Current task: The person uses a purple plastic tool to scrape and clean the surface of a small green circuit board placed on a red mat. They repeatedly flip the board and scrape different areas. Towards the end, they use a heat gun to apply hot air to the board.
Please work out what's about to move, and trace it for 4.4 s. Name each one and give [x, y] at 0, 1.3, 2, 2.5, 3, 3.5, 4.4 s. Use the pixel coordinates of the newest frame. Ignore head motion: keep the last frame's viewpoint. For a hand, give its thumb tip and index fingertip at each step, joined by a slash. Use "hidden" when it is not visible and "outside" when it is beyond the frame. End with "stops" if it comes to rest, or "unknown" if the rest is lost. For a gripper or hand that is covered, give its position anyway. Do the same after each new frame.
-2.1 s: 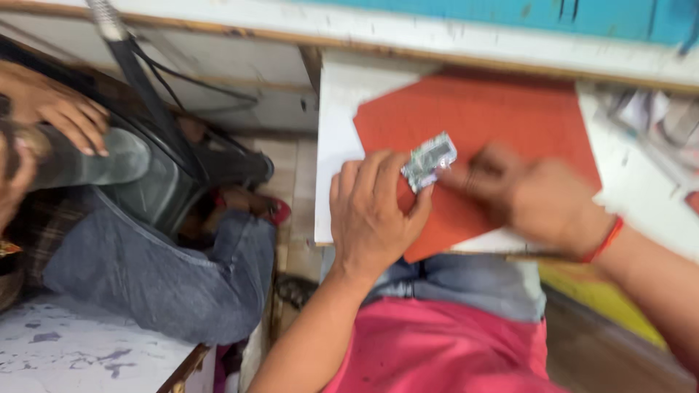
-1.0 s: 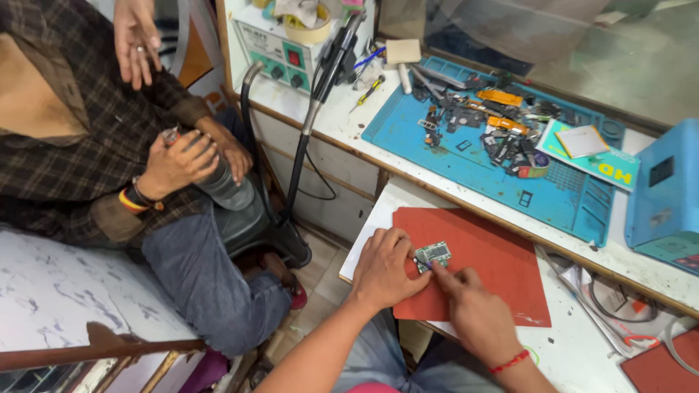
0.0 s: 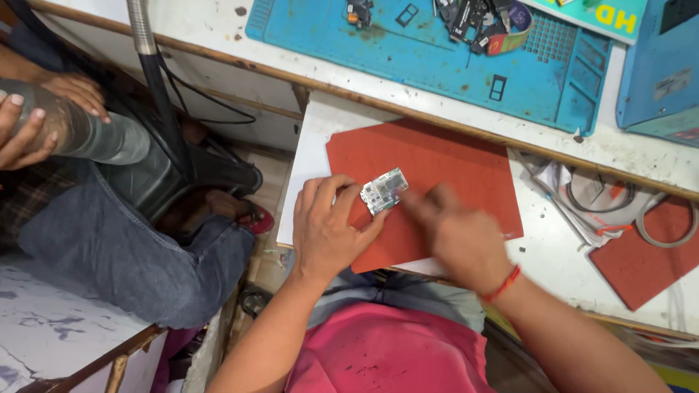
purple toothbrush: [398, 192] [389, 205] [403, 210] [390, 197] [392, 195] [404, 183] [383, 205]
right hand: [430, 227]/[399, 192] [434, 225]/[404, 194] [439, 230]/[412, 194] [438, 200]/[397, 179] [442, 207]/[401, 180] [437, 203]/[404, 180] [442, 206]/[404, 188]

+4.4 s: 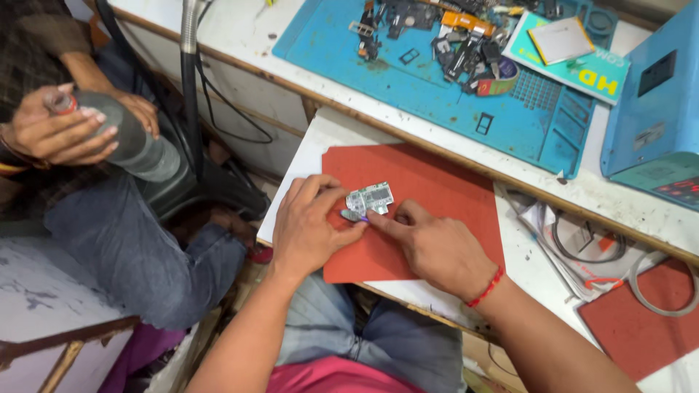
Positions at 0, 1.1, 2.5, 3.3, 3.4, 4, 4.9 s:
purple toothbrush: [364, 218] [383, 196] [391, 186] [383, 188] [359, 212] [386, 179] [354, 211]
left hand: [363, 219]/[347, 191] [360, 216]/[341, 188] [366, 230]/[345, 203] [361, 220]/[342, 193] [360, 217]/[341, 191] [361, 215]/[342, 189] [356, 213]/[338, 179]
right hand: [421, 228]/[386, 205] [417, 221]/[383, 192] [429, 227]/[400, 192] [416, 218]/[389, 188] [408, 226]/[370, 202] [419, 213]/[394, 182] [395, 223]/[364, 201]

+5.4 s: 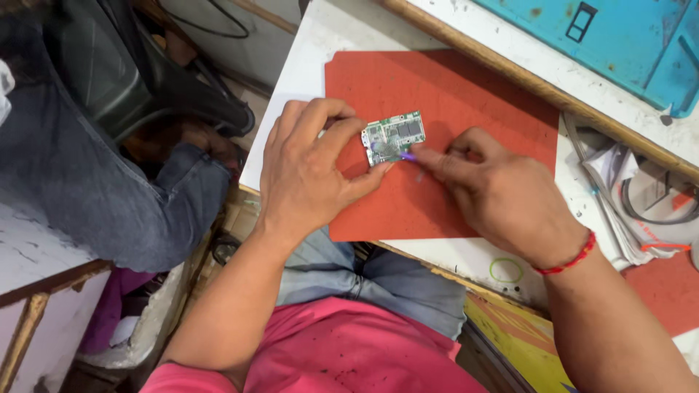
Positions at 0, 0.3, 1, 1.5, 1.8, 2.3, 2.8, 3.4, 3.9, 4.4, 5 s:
purple toothbrush: [406, 156] [398, 156] [402, 139] [377, 155] [401, 135] [415, 125] [384, 139] [392, 201] [387, 170] [384, 139] [384, 154]
left hand: [381, 162]/[361, 123] [382, 163]/[362, 123] [378, 157]/[355, 121] [378, 157]/[355, 117] [375, 159]/[354, 117] [378, 154]/[345, 100] [388, 158]/[401, 152] [367, 236]/[375, 202] [363, 195]/[380, 164] [356, 191]/[374, 160] [344, 209]/[363, 176]
right hand: [458, 172]/[418, 147] [456, 169]/[418, 142] [471, 171]/[418, 131] [439, 176]/[392, 136] [447, 167]/[413, 132] [463, 156]/[426, 120] [414, 185]/[426, 128] [435, 182]/[408, 171] [421, 152]/[428, 98] [423, 154]/[424, 103] [434, 164]/[449, 126]

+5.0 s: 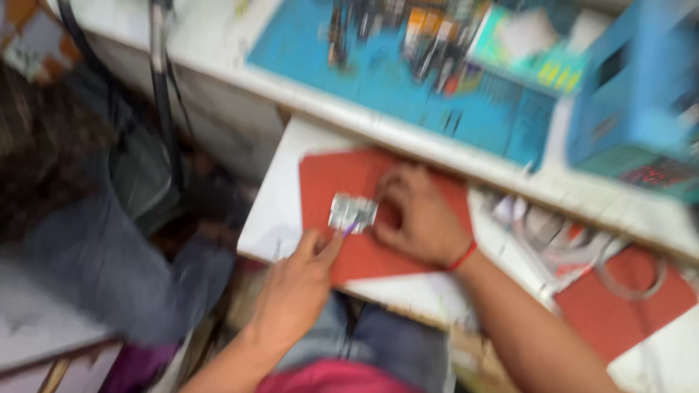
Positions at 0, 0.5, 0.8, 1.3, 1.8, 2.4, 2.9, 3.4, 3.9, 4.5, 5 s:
small green circuit board: [353, 213] [354, 224] [353, 223] [353, 218] [350, 216] [350, 220] [350, 222] [350, 214] [356, 219] [368, 224] [372, 230]
purple toothbrush: [346, 230] [352, 230] [352, 243] [342, 224] [338, 230] [352, 245] [352, 231] [332, 206] [342, 231] stops
left hand: [321, 276]/[333, 248] [333, 265]/[345, 239] [332, 277]/[342, 240] [323, 278]/[332, 238] [316, 275]/[326, 230] [323, 277]/[336, 237] [327, 279]/[334, 239] [319, 264]/[328, 227] [323, 276]/[333, 239] [327, 280]/[336, 240] [336, 277]/[341, 246]
right hand: [381, 231]/[385, 203] [430, 170]/[391, 167] [376, 232]/[373, 201] [375, 232]/[375, 208] [377, 231]/[372, 208] [377, 229]/[377, 207] [377, 229]/[375, 207] [377, 229]/[377, 208] [368, 244]/[369, 205] [385, 247]/[376, 213] [390, 247]/[387, 215]

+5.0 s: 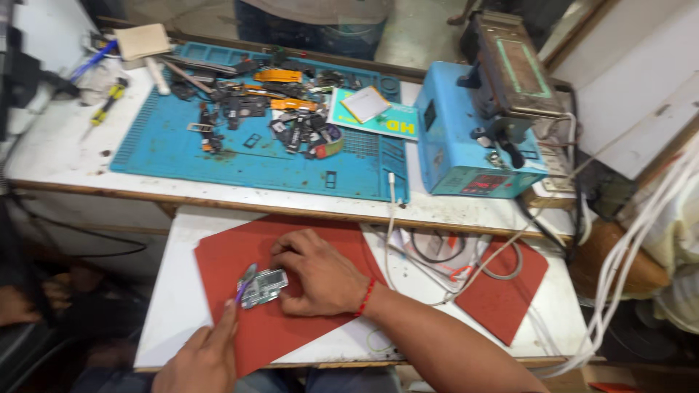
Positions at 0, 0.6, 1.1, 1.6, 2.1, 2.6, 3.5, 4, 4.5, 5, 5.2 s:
small green circuit board: [263, 287] [246, 282] [253, 281] [257, 279] [254, 281] [251, 280] [253, 277] [250, 278] [251, 289] stops
purple toothbrush: [239, 294] [233, 296] [248, 289] [244, 284] [258, 304] [253, 305] [251, 302] [249, 306] [248, 305] [241, 296] [226, 296]
left hand: [237, 348]/[238, 312] [229, 345]/[231, 305] [231, 350]/[237, 305] [232, 341]/[233, 293] [225, 352]/[232, 304] [222, 351]/[229, 303] [218, 356]/[224, 303] [222, 356]/[233, 303] [220, 353]/[230, 299] [230, 339]/[235, 299] [221, 346]/[223, 304]
right hand: [285, 300]/[278, 269] [275, 287]/[265, 265] [279, 288]/[270, 266] [281, 284]/[273, 263] [281, 282]/[270, 261] [280, 279]/[269, 260] [280, 277]/[269, 258] [280, 281]/[269, 260] [279, 290]/[268, 266] stops

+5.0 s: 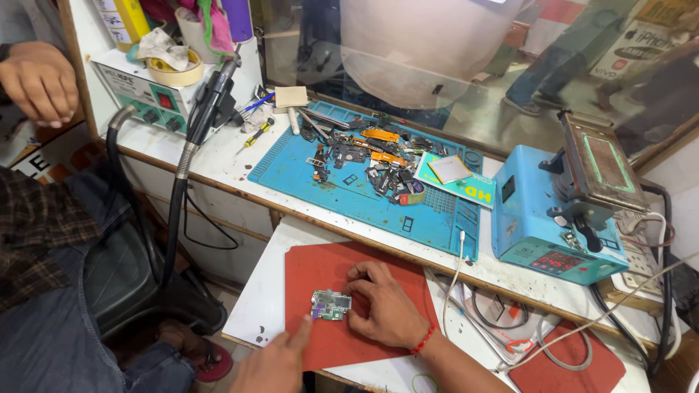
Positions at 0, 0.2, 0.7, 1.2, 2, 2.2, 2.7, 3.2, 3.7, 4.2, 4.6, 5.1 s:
small green circuit board: [331, 306] [334, 306] [332, 299] [328, 298] [327, 305] [323, 297] [329, 296] [314, 292] [314, 279] [311, 274] [313, 284] [315, 280]
purple toothbrush: [315, 313] [305, 308] [306, 297] [309, 291] [312, 317] [308, 307] [301, 298] [341, 300] [343, 263] [323, 264] [335, 270] [339, 271]
left hand: [298, 348]/[309, 315] [293, 349]/[301, 314] [288, 357]/[303, 317] [290, 346]/[301, 307] [289, 351]/[299, 311] [287, 351]/[296, 311] [288, 354]/[291, 314] [337, 319]/[345, 322] [319, 299]/[301, 270] [312, 299]/[294, 270] [313, 303]/[290, 281] [316, 306]/[295, 287]
right hand: [353, 313]/[347, 291] [354, 311]/[348, 289] [352, 307]/[347, 288] [350, 305]/[344, 285] [348, 306]/[343, 287] [346, 299]/[340, 281] [350, 303]/[345, 285] [346, 293]/[333, 296] [361, 291]/[341, 265] [345, 288]/[320, 266] [357, 306]/[334, 281] [364, 304]/[339, 280]

